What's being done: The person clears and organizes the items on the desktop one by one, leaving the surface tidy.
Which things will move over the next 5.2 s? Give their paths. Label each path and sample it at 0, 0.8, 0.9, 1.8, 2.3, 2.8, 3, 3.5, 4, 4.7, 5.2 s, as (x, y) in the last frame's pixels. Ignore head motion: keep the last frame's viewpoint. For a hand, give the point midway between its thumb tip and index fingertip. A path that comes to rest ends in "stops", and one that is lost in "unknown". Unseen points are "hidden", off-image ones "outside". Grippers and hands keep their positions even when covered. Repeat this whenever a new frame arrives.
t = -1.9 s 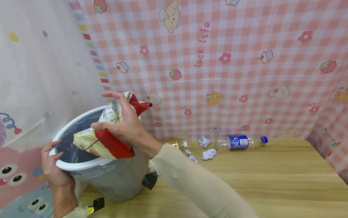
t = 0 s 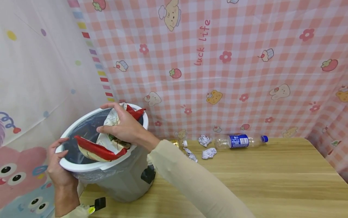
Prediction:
right hand: (102, 118) (99, 124) (99, 125) (102, 121) (110, 115) (128, 109) (134, 110) (149, 113) (163, 120) (178, 133) (184, 144)

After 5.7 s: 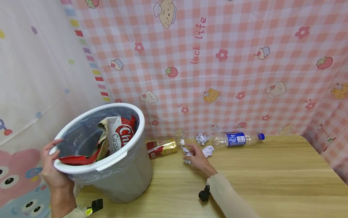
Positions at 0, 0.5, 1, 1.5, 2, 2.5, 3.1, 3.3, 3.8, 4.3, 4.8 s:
crumpled white paper: (187, 157) (188, 157) (188, 157) (188, 158) (188, 158) (187, 156) (185, 147) (183, 144) (180, 138) (176, 130) (164, 121)
right hand: (183, 149) (185, 151) (186, 151) (186, 151) (185, 151) (186, 149) (184, 141) (183, 138) (181, 131) (177, 123) (167, 115)

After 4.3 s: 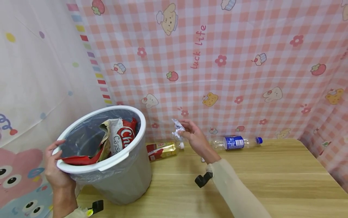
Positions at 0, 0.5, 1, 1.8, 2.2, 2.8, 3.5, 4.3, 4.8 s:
crumpled white paper: (178, 130) (168, 121) (154, 115) (136, 114) (127, 122) (126, 124) hidden hidden hidden
right hand: (178, 125) (167, 118) (153, 113) (135, 111) (127, 117) (124, 119) (124, 120) (135, 118) (153, 120)

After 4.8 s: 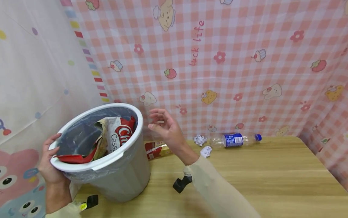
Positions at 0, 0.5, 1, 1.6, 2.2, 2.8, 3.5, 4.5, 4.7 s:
bottle with red and gold label: (159, 150) (159, 150) (159, 150) (159, 150) (159, 150) (159, 141) (160, 142) stops
right hand: (150, 118) (163, 125) (171, 132) (176, 138) (179, 139) (177, 141) (171, 145) (169, 148) (170, 149)

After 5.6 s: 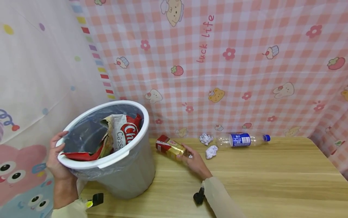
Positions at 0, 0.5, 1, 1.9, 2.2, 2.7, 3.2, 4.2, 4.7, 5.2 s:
bottle with red and gold label: (172, 148) (174, 146) (174, 133) (170, 110) (168, 106) (160, 102) (138, 103) (103, 120) (105, 128) (122, 123)
right hand: (179, 148) (181, 146) (182, 134) (182, 113) (181, 110) (173, 106) (156, 107) (118, 120) (118, 122) (120, 122)

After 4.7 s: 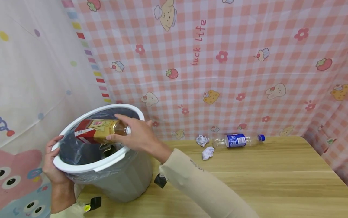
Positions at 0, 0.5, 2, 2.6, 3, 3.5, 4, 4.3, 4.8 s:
bottle with red and gold label: (101, 131) (117, 126) (121, 130) stops
right hand: (114, 125) (116, 125) (132, 121) (152, 131) (166, 134) (183, 137) (198, 142) (204, 144) (203, 147)

